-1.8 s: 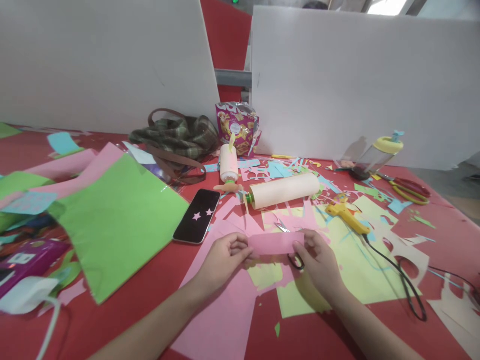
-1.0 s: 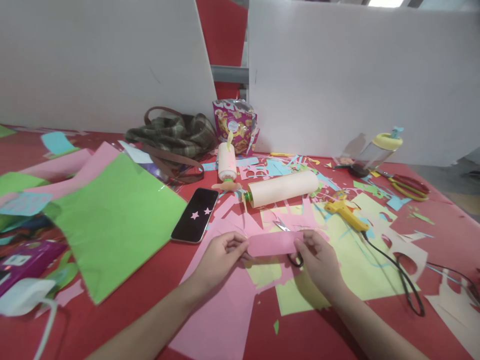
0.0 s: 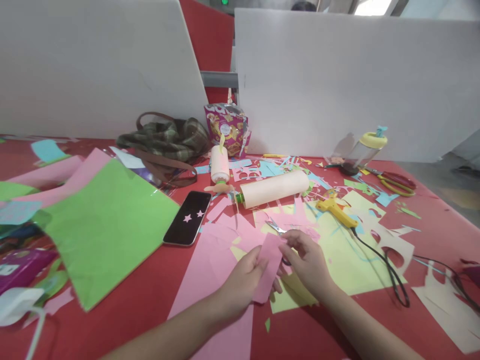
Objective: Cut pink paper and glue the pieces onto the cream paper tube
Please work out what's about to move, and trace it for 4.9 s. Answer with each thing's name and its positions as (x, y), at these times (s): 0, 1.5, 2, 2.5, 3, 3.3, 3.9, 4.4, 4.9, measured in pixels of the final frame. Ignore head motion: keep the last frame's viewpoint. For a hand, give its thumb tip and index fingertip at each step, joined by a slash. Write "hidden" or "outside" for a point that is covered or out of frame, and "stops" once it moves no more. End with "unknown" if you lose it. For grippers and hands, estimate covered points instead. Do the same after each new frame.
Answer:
pink paper strip: (269, 267) (267, 275) (264, 278) (268, 278) (269, 279) (270, 281) (268, 293) stops
left hand: (273, 255)/(277, 263) (269, 258)/(273, 275) (268, 262)/(270, 268) (270, 260)/(275, 272) (269, 262)/(279, 273) (272, 263)/(279, 273) (272, 261)/(272, 262) (269, 257)/(271, 270) (270, 259)/(268, 271)
right hand: (282, 246)/(281, 240) (283, 256)/(273, 256) (276, 261)/(268, 257) (275, 253)/(278, 249) (273, 252)/(275, 256) (275, 255)/(273, 256) (270, 261)/(269, 267) stops

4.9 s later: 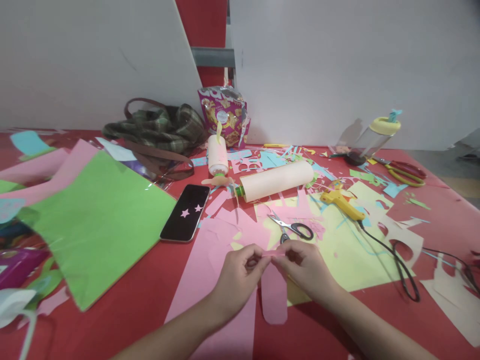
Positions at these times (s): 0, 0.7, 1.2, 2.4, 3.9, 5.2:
pink paper strip: (274, 289) (280, 294) (279, 294) (268, 262) (271, 296) (278, 287)
left hand: (273, 256)/(272, 268) (274, 259)/(268, 273) (271, 256)/(268, 274) (255, 236)/(255, 249) (270, 257)/(269, 272) (267, 261)/(266, 270)
right hand: (274, 257)/(274, 261) (278, 252)/(279, 267) (279, 253)/(278, 267) (271, 263)/(280, 272) (278, 258)/(275, 268) (280, 253)/(277, 259)

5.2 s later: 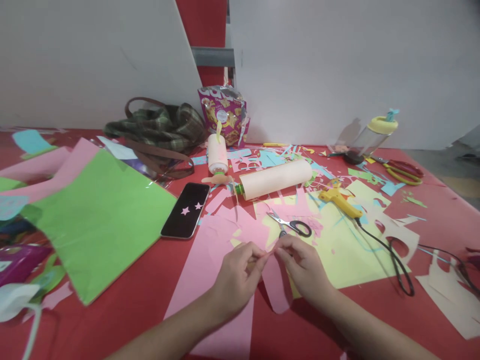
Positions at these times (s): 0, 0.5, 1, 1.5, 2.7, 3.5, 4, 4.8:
pink paper strip: (276, 282) (275, 291) (266, 268) (266, 280) (264, 281) (266, 284) (270, 282) (267, 287)
left hand: (266, 256)/(265, 266) (282, 271)/(281, 279) (266, 247)/(258, 257) (266, 249)/(267, 262) (264, 255)/(273, 260) (270, 253)/(273, 253) (271, 253)/(272, 252) (267, 255)/(273, 258)
right hand: (278, 249)/(276, 255) (281, 265)/(279, 270) (281, 244)/(279, 245) (275, 249)/(273, 252) (273, 257)/(272, 251) (273, 254)/(270, 256) (273, 253)/(271, 254) (274, 256)/(274, 264)

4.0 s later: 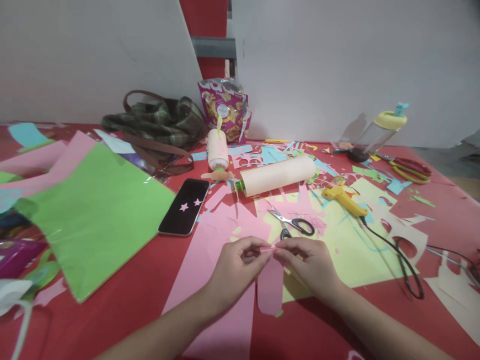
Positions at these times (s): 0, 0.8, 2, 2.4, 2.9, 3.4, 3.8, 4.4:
pink paper strip: (271, 282) (267, 287) (266, 286) (268, 279) (270, 279) (265, 286) (264, 292) (267, 282)
left hand: (273, 251)/(274, 251) (268, 253)/(274, 257) (265, 252)/(271, 259) (266, 246)/(271, 253) (267, 246)/(270, 254) (269, 252)/(270, 237) (273, 257)/(277, 245) (273, 258)/(276, 255)
right hand: (275, 252)/(272, 253) (275, 255)/(275, 263) (280, 252)/(275, 263) (284, 248)/(279, 260) (286, 247)/(283, 260) (277, 259)/(273, 236) (281, 264)/(267, 249) (284, 252)/(284, 256)

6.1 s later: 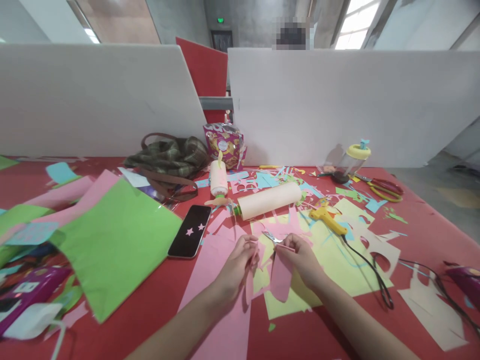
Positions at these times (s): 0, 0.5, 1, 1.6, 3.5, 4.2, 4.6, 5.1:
pink paper strip: (251, 272) (257, 274) (253, 273) (259, 257) (242, 245) stops
yellow hot glue gun: (327, 220) (323, 214) (333, 209) (333, 213) (260, 227) stops
clear glue stick: hidden hidden hidden hidden hidden (322, 121) (363, 268) (347, 273)
left hand: (257, 246)/(257, 244) (267, 249)/(270, 243) (270, 254)/(269, 242) (267, 275)/(266, 245) (269, 255)/(271, 239) (270, 254)/(272, 241) (272, 257)/(273, 250) (272, 257)/(273, 248)
right hand: (278, 246)/(287, 250) (327, 226)/(325, 216) (335, 224)/(335, 210) (323, 233)/(324, 228) unknown

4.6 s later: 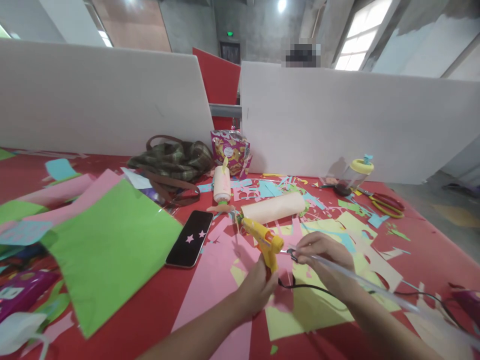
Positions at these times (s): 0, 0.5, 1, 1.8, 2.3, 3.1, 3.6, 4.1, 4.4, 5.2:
pink paper strip: (244, 257) (244, 257) (244, 257) (244, 257) (244, 257) (259, 255) (257, 253) (256, 254) (256, 253) (258, 258)
yellow hot glue gun: (263, 238) (262, 238) (260, 236) (273, 251) (291, 257) (323, 258) (317, 267) (317, 267) (317, 268) (319, 264)
clear glue stick: (379, 291) (361, 295) (362, 294) (330, 216) stops
left hand: (275, 271)/(276, 263) (276, 271)/(276, 261) (274, 270)/(273, 262) (281, 285)/(279, 279) (292, 303)/(290, 275) (267, 263)/(262, 241) (265, 262)/(258, 238) (265, 262)/(260, 238) (265, 263)/(259, 238) (267, 269)/(262, 242)
right hand: (300, 259)/(303, 258) (293, 255)/(292, 254) (288, 246)/(293, 256) (320, 240)/(324, 233) (289, 279)/(276, 270) (317, 280)/(312, 279) (314, 290)/(310, 285) (314, 291)/(317, 291) (314, 291)/(318, 293) (314, 284)/(322, 293)

